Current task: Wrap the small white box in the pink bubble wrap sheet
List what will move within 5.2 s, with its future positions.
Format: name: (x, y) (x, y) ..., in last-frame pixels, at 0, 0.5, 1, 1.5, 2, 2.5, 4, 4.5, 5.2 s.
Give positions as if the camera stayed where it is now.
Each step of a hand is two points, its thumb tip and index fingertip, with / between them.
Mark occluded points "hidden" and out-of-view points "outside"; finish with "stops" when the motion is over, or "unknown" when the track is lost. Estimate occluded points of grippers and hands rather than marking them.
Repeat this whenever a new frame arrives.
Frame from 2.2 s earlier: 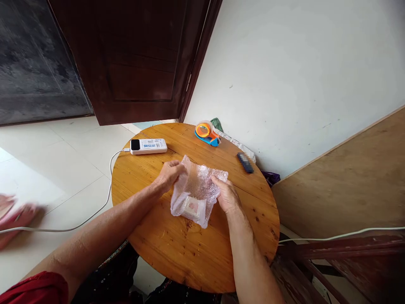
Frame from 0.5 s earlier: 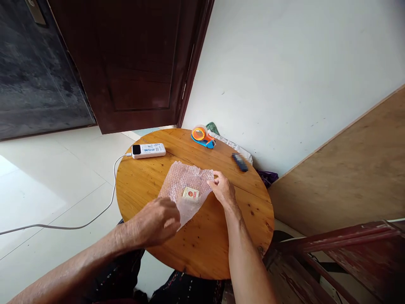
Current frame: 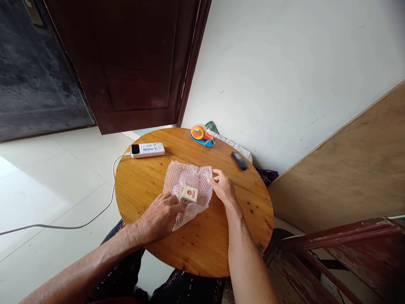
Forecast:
pink bubble wrap sheet: (187, 191) (184, 199) (184, 199) (184, 199) (187, 199) (186, 198) (180, 198) stops
small white box: (189, 194) (189, 194) (192, 195) (235, 200) (236, 199) (236, 199) (195, 190) (191, 192) (182, 195)
right hand: (209, 179)/(211, 171) (212, 180)/(213, 170) (199, 199)/(195, 180) (235, 199)/(237, 187) (201, 197)/(199, 187) (199, 197)/(201, 190) (194, 193)/(201, 183) (191, 198)/(197, 184) (188, 201)/(189, 186)

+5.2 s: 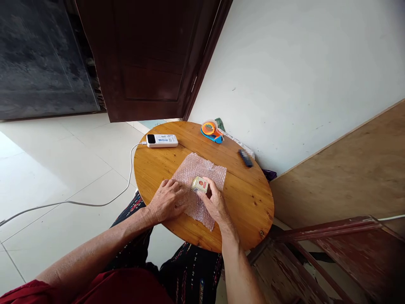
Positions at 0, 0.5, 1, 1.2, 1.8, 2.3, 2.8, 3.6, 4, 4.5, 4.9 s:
pink bubble wrap sheet: (198, 188) (198, 188) (198, 188) (198, 184) (205, 175) (206, 176) (208, 180) (203, 177) (203, 175) (211, 177) (213, 186)
left hand: (185, 205)/(187, 193) (177, 205)/(181, 194) (169, 207)/(178, 199) (174, 210)/(184, 200) (196, 186)/(196, 187) (198, 184)/(198, 186) (197, 187)/(198, 188) (181, 180)/(177, 175) (182, 179)/(178, 179) (196, 186)/(196, 186) (195, 190)/(200, 196)
right hand: (200, 191)/(201, 178) (206, 190)/(210, 174) (202, 218)/(201, 207) (201, 214)/(196, 211) (213, 194)/(210, 196) (209, 188)/(208, 191) (217, 197)/(210, 192) (195, 193)/(192, 190) (194, 191)/(193, 191) (194, 192)/(197, 179) (219, 200)/(222, 189)

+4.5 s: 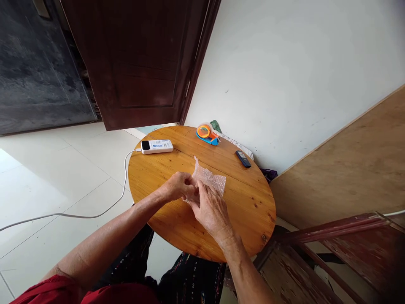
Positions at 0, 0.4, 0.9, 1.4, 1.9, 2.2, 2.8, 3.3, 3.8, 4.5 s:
pink bubble wrap sheet: (206, 181) (208, 190) (209, 192) (206, 188) (204, 186) (202, 185) stops
left hand: (192, 190)/(192, 190) (191, 195)/(196, 201) (194, 196)/(197, 200) (196, 199)/(200, 201) (196, 199)/(200, 199) (196, 198)/(199, 200) (196, 199)/(201, 185) (196, 198)/(198, 184) (193, 202)/(200, 186) (192, 201)/(201, 198)
right hand: (190, 197)/(192, 183) (216, 204)/(218, 192) (213, 201)/(227, 192) (212, 198)/(221, 187) (208, 195)/(217, 185) (206, 194)/(211, 184) (205, 193)/(204, 182) (202, 202)/(201, 180) (208, 183)/(209, 183) (204, 176)/(208, 175)

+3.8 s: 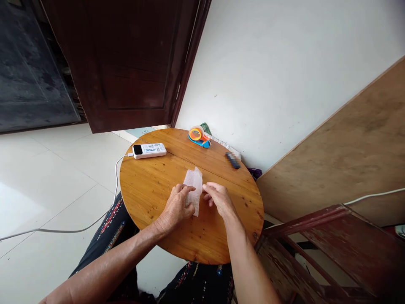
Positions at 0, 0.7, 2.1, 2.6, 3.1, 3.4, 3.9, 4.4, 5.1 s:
pink bubble wrap sheet: (194, 188) (196, 186) (196, 201) (196, 195) (196, 194) (195, 195) stops
small white box: hidden hidden (195, 205) (194, 200) stops
left hand: (189, 205)/(195, 189) (188, 205)/(196, 201) (190, 202)/(191, 199) (192, 184)/(190, 187) (192, 197)/(192, 186) (193, 196)/(192, 179) (193, 193)/(193, 189) (192, 193)/(193, 188) (189, 192)/(192, 188)
right hand: (203, 186)/(203, 185) (199, 179)/(202, 178) (196, 200)/(196, 198) (196, 186)/(195, 187) (198, 181)/(196, 185) (198, 183)/(195, 186) (198, 190)/(193, 190) (197, 196)/(192, 192) (200, 197)/(197, 195)

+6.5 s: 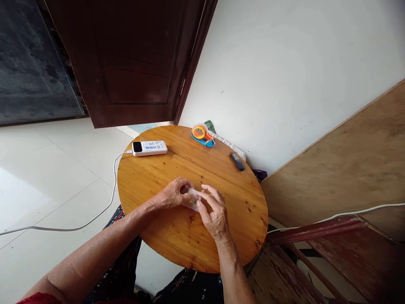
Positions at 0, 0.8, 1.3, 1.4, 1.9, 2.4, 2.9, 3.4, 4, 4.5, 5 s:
left hand: (196, 196)/(193, 191) (194, 197)/(192, 190) (191, 197)/(192, 189) (189, 197)/(192, 187) (188, 196)/(193, 181) (190, 196)/(194, 184) (192, 196)/(197, 186) (191, 195)/(196, 184) (192, 194)/(195, 181) (184, 183)/(187, 173) (184, 196)/(194, 179)
right hand: (201, 201)/(196, 193) (202, 200)/(204, 184) (198, 203)/(199, 190) (198, 203)/(199, 190) (199, 203)/(197, 197) (203, 192)/(199, 196) (202, 193)/(197, 196) (198, 211)/(191, 201) (195, 206)/(194, 193) (195, 203)/(195, 192) (194, 197)/(190, 197)

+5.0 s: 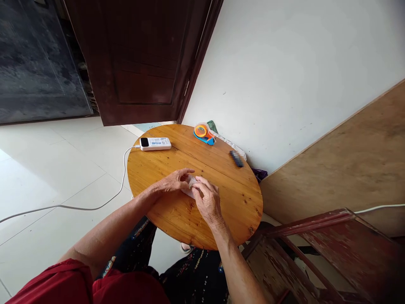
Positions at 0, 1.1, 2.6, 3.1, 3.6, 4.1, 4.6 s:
pink bubble wrap sheet: (191, 186) (197, 190) (198, 185) (194, 184) (194, 178) (195, 180) (189, 193)
small white box: (190, 187) (194, 201) (192, 197) (189, 194) (191, 189) stops
left hand: (186, 187)/(195, 173) (194, 185)/(200, 168) (200, 184)/(194, 170) (188, 164)/(186, 168) (181, 156)/(181, 156) (193, 184)/(187, 185) (181, 197)/(187, 183)
right hand: (195, 187)/(191, 188) (214, 158)/(212, 160) (213, 174)/(210, 179) (220, 173)/(214, 176) (221, 172)/(217, 173) (209, 180)/(202, 178) (201, 200)/(197, 195)

